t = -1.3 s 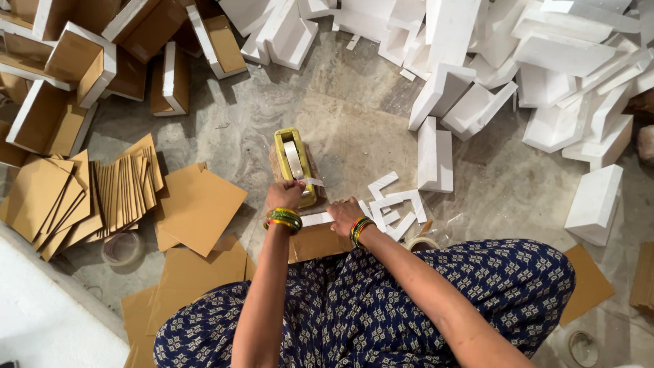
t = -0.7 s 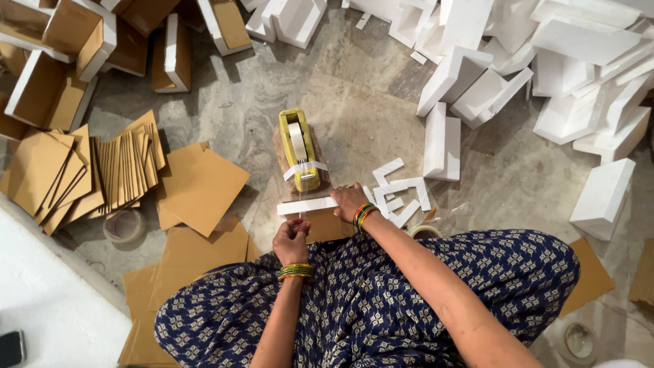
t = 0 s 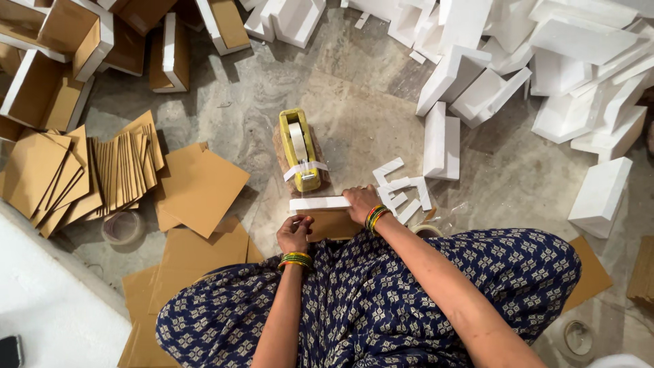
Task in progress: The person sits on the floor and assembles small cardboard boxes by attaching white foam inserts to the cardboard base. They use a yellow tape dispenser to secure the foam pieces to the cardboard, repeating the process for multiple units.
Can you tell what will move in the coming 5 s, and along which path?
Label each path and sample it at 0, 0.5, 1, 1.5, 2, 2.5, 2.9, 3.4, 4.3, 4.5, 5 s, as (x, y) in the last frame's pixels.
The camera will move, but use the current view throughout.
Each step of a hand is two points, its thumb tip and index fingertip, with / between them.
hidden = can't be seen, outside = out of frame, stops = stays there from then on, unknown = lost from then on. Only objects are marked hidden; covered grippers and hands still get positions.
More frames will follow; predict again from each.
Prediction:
foam corner piece lined with cardboard: (326, 217) (326, 217) (325, 220) (328, 223) (325, 221) (333, 224) (334, 228) (304, 241) hidden hidden hidden
brown cardboard sheet: (203, 189) (203, 189) (203, 189) (203, 189) (203, 189) (203, 189) (203, 189) (203, 189) (185, 171) (214, 177) (298, 241)
white foam corner piece: (440, 143) (440, 143) (440, 143) (440, 143) (440, 143) (440, 143) (440, 143) (440, 143) (435, 142) (426, 160) (279, 215)
left hand: (308, 218)/(306, 216) (308, 212)/(288, 217) (306, 218)/(296, 201) (307, 221)/(301, 203) (311, 221)/(303, 209) (320, 228)/(311, 200) (319, 229)/(305, 212) (238, 237)/(216, 209) (185, 201)/(188, 204) (193, 204)/(199, 205) (262, 243)/(262, 233)
right hand: (349, 211)/(346, 198) (346, 213)/(347, 200) (349, 216)/(346, 200) (302, 191)/(304, 191) (304, 196)/(309, 195) (309, 205)/(317, 208) (354, 217)/(353, 199) (328, 227)/(331, 205) (432, 151)/(443, 130) (421, 177)/(429, 157) (326, 222)/(325, 197)

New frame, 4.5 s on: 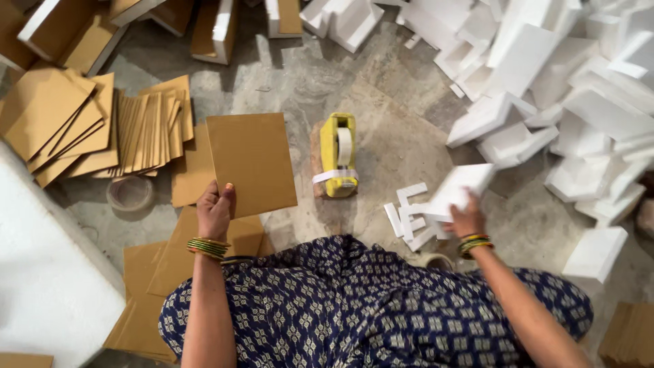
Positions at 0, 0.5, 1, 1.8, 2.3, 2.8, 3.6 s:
brown cardboard sheet: (251, 164) (323, 245) (313, 228) (309, 234) (316, 240) (338, 227) (300, 258)
white foam corner piece: (459, 191) (323, 221) (305, 212) (315, 215) (317, 224) (341, 211) (293, 244)
brown cardboard sheet: (186, 248) (186, 248) (186, 248) (186, 248) (186, 248) (240, 224) (285, 210)
left hand: (228, 187)/(232, 189) (291, 241)/(290, 230) (289, 243)/(273, 216) (276, 224)/(276, 212) (282, 244)/(253, 206) (217, 213)/(206, 202) (259, 212)/(266, 210)
right hand: (446, 205)/(456, 188) (359, 233)/(360, 207) (337, 215)/(349, 200) (333, 218)/(347, 201) (344, 221)/(338, 207) (358, 221)/(370, 205) (330, 241)/(322, 222)

